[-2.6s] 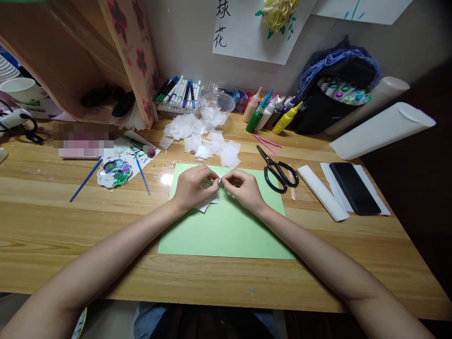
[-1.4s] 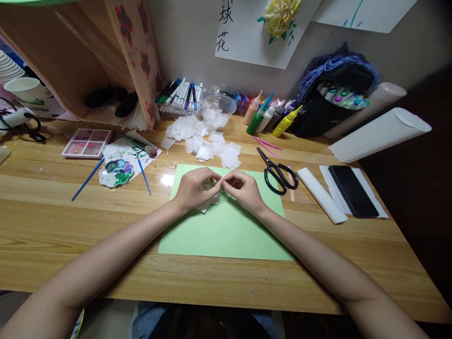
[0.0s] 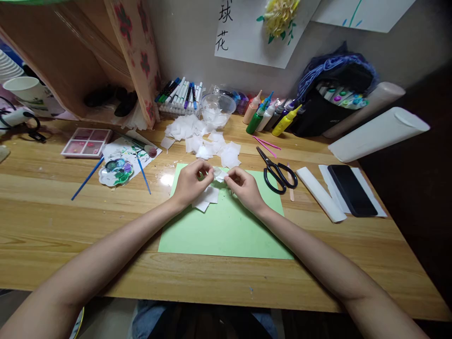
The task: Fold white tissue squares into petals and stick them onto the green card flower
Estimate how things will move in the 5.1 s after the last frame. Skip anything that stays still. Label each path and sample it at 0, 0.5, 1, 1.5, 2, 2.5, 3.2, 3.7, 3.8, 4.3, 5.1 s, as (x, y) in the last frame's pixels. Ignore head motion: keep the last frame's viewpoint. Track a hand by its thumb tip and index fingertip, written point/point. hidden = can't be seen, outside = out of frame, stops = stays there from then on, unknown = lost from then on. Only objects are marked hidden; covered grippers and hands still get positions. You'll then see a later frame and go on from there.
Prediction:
left hand: (213, 170)/(212, 174) (193, 156)/(194, 151) (217, 173)/(218, 164) (221, 178)/(221, 176) (220, 179)/(219, 181) (220, 179)/(219, 180) (222, 180)/(221, 179) (218, 180)/(216, 182) (220, 181)/(218, 181) (218, 182)/(215, 183) (219, 180)/(215, 183)

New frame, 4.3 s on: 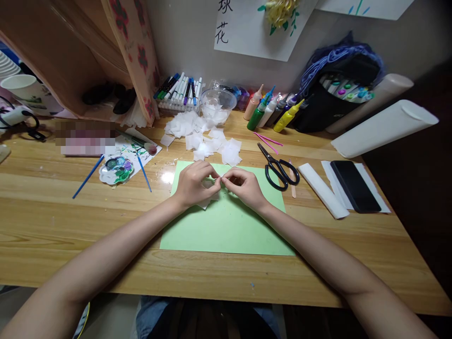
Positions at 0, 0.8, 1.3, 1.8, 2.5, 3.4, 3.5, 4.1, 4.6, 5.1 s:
white tissue square: (221, 177) (221, 177) (222, 177) (222, 175) (225, 169) (221, 171) (221, 172) (221, 177) stops
left hand: (219, 179)/(216, 181) (219, 178)/(215, 181) (220, 178)/(220, 179) (217, 176)/(214, 178) (197, 157)/(198, 157) (218, 172)/(217, 161) (218, 172)/(215, 167) (219, 176)/(214, 180) stops
right hand: (221, 180)/(222, 184) (222, 177)/(225, 178) (222, 178)/(225, 180) (223, 178)/(228, 180) (229, 173)/(233, 175) (225, 173)/(227, 180) (224, 173)/(225, 180) (222, 177)/(219, 180) stops

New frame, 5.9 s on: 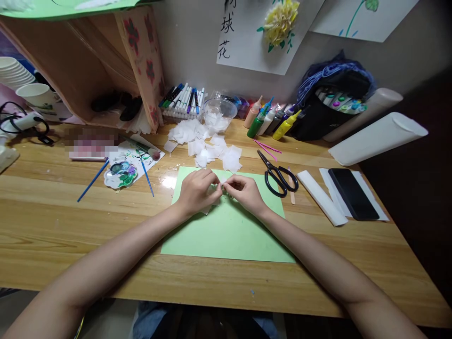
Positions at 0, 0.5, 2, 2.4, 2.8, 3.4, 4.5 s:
white tissue square: (222, 184) (223, 185) (202, 160) (204, 160) hidden hidden hidden
white tissue square: (214, 198) (214, 198) (214, 198) (214, 198) (214, 197) (226, 180) (227, 182)
left hand: (220, 184)/(217, 186) (220, 184)/(219, 186) (195, 165)/(198, 158) (196, 167)/(201, 160) (203, 170)/(210, 169) (211, 175)/(215, 173) (219, 184)/(218, 183)
right hand: (222, 185)/(223, 189) (222, 184)/(223, 188) (218, 200)/(216, 197) (222, 194)/(222, 195) (220, 197)/(219, 199) (228, 183)/(229, 185) (228, 184)/(230, 185)

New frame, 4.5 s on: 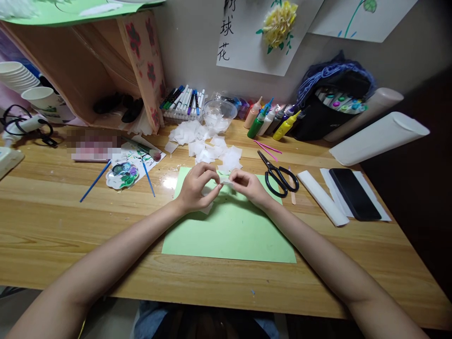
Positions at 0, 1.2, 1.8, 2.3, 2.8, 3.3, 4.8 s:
white tissue square: (227, 183) (223, 177) (225, 177) (220, 169) (220, 178) (223, 176) (225, 182)
left hand: (220, 185)/(218, 183) (219, 179)/(218, 175) (224, 181)/(218, 170) (215, 172)/(209, 163) (218, 177)/(216, 168) (224, 177)/(220, 182) (226, 179)/(219, 186)
right hand: (228, 184)/(230, 185) (226, 179)/(228, 185) (227, 178)/(229, 187) (242, 164)/(238, 170) (225, 179)/(228, 187) (226, 178)/(228, 184) (229, 177)/(227, 178)

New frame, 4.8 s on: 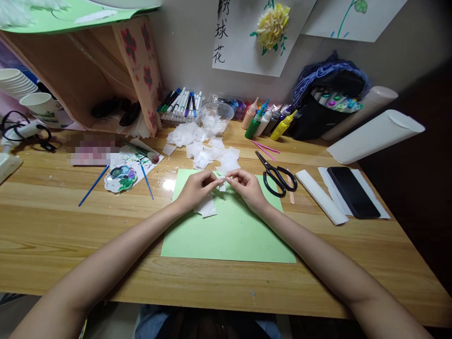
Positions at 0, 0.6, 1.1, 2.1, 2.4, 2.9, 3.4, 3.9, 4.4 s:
white tissue square: (222, 183) (223, 183) (224, 185) (222, 184) (223, 183) (221, 184) (220, 175) (218, 176) (213, 170)
left hand: (224, 180)/(217, 188) (224, 181)/(217, 188) (224, 186)/(220, 186) (223, 181)/(217, 183) (225, 187)/(218, 184) (216, 181)/(215, 185) (207, 174)/(206, 179) (212, 173)/(210, 180) (209, 169)/(206, 176)
right hand: (226, 178)/(225, 179) (226, 179)/(227, 180) (225, 183)/(228, 184) (226, 181)/(226, 182) (226, 180)/(228, 182) (225, 184)/(227, 185) (231, 174)/(234, 176) (223, 179)/(223, 173) (229, 175)/(231, 176)

